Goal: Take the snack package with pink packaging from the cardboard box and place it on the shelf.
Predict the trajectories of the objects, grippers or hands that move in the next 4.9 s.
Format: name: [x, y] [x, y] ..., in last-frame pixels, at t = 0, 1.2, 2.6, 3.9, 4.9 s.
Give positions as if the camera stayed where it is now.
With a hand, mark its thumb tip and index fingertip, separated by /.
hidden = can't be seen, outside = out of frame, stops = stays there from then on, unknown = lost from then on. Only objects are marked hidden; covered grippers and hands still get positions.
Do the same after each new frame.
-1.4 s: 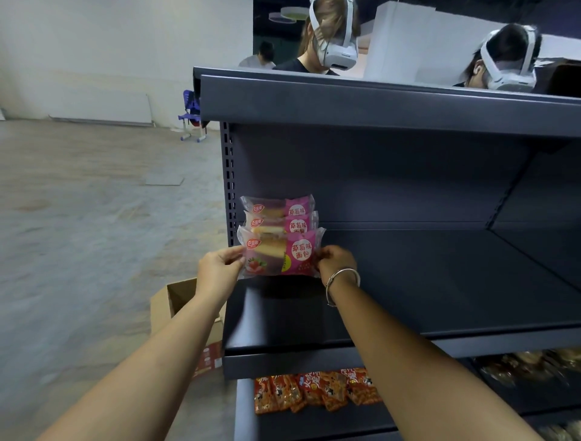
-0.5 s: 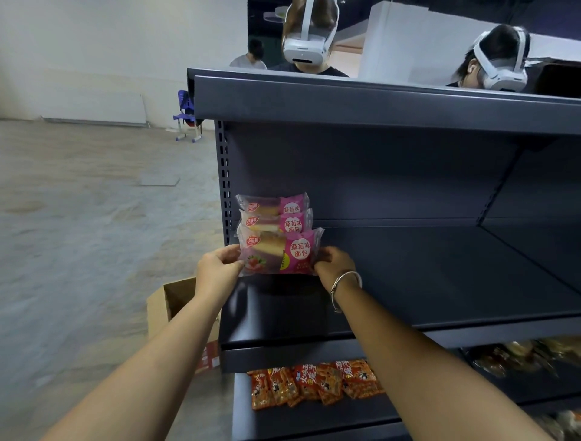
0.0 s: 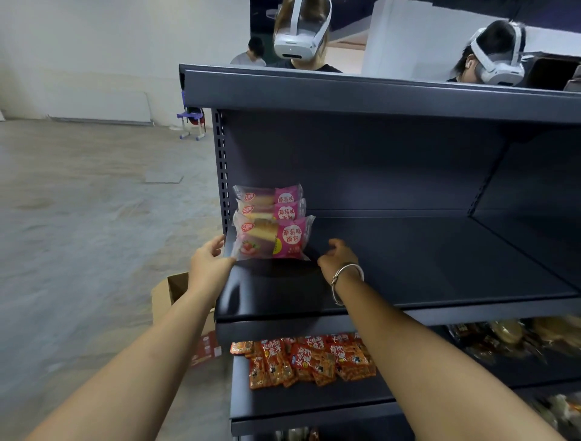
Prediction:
pink strawberry bread packet: hidden outside outside [391, 356] [272, 254]
left hand: [239, 252]/[223, 234] outside outside [301, 324]/[313, 321] [224, 231]/[226, 233]
right hand: [324, 260]/[329, 239] outside outside [439, 323]/[456, 328] [322, 230]/[316, 240]

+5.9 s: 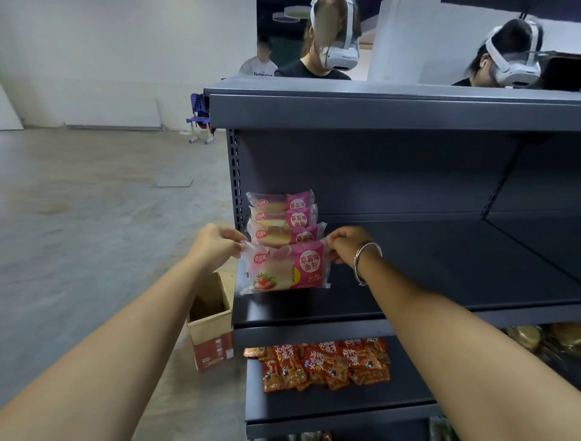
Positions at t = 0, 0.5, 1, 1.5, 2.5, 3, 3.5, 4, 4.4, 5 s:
pink strawberry bread packet: [286, 266] [285, 266] [289, 254] stops
pink strawberry bread packet: outside outside outside outside outside outside outside outside outside [372, 325]
left hand: [238, 246]/[245, 243] [239, 246]/[243, 236] [243, 266]/[231, 233] [286, 394]/[259, 362] outside outside outside outside outside [291, 334]/[313, 328]
right hand: [334, 242]/[324, 247] [339, 250]/[331, 243] [361, 269]/[351, 251] [444, 368]/[446, 383] outside outside outside outside outside [431, 337]/[429, 332]

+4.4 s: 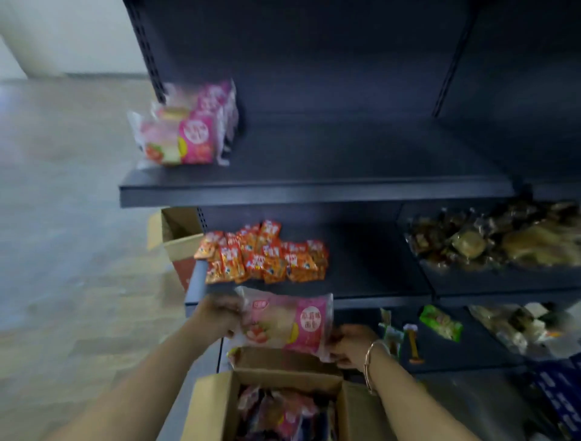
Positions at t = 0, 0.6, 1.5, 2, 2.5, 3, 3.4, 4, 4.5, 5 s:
pink strawberry bread packet: [283, 323] [202, 160] [179, 156] [188, 154] [191, 157] [191, 162] [190, 161] [193, 155] [190, 156] [188, 160]
left hand: [235, 320]/[245, 317] [121, 162]/[133, 152] [136, 159]/[139, 161] [144, 153]/[152, 154] [145, 157]/[153, 154] [146, 158]/[151, 155] [146, 166]/[146, 160] [148, 155]/[154, 154] stops
right hand: [327, 353]/[324, 343] [277, 183]/[265, 172] [235, 171]/[223, 169] [244, 165]/[231, 164] [238, 167]/[238, 169] [243, 172]/[244, 167] [242, 174]/[241, 173] [242, 160]/[242, 161] [240, 162]/[241, 163] [239, 167]/[239, 166]

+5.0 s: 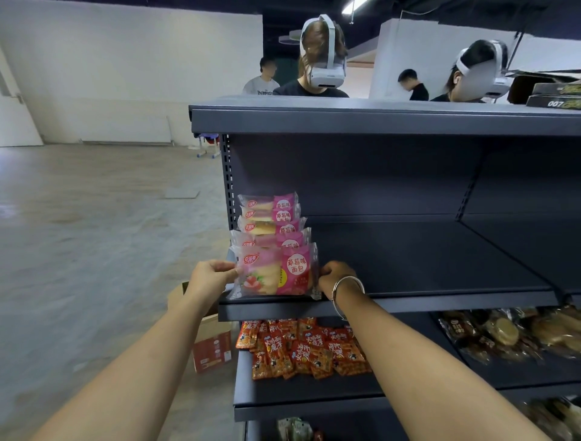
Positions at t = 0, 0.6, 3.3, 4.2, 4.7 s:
pink strawberry bread packet: hidden hidden outside [415, 430] [418, 322]
left hand: [244, 266]/[240, 266] [238, 270]/[222, 265] outside [370, 417]/[352, 406] [369, 328]/[358, 317]
right hand: [323, 279]/[319, 275] [336, 285]/[335, 277] outside [442, 422]/[434, 408] [460, 327]/[451, 308]

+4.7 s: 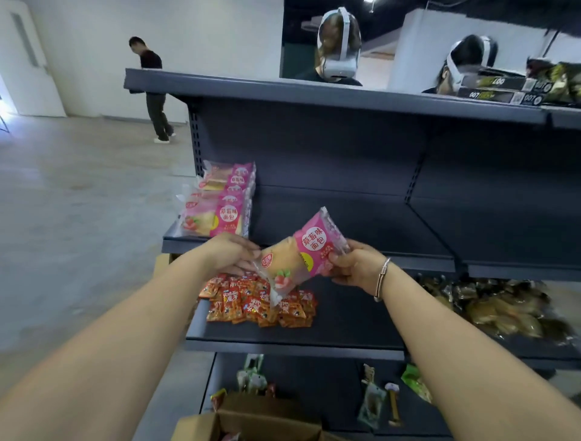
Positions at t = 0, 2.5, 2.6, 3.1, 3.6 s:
pink strawberry bread packet: [299, 256] [280, 185] [280, 184] [280, 181] [284, 181]
left hand: [259, 256]/[259, 252] [254, 169]/[258, 166] [254, 167]/[257, 163] [269, 164]/[267, 154] [291, 187]/[285, 165]
right hand: [327, 261]/[323, 247] [300, 204]/[298, 204] [299, 202]/[299, 202] [296, 195]/[311, 191] [306, 206]/[315, 207]

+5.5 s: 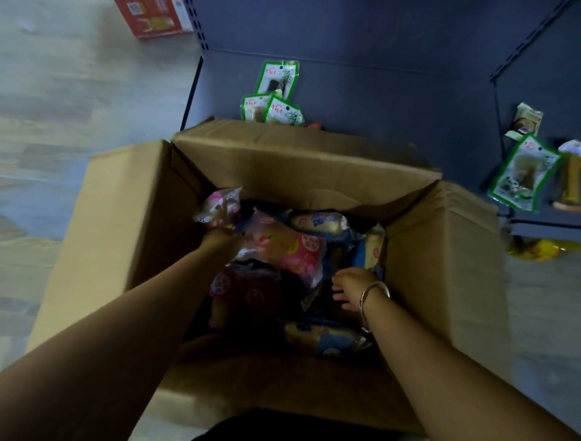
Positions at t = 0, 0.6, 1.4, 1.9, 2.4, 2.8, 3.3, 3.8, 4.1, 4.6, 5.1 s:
pink strawberry bread packet: [283, 247] [300, 246] hidden hidden hidden hidden hidden hidden hidden hidden hidden
left hand: [256, 240]/[251, 238] [250, 237]/[239, 232] unknown
right hand: [336, 280]/[325, 286] [383, 309]/[367, 322] unknown

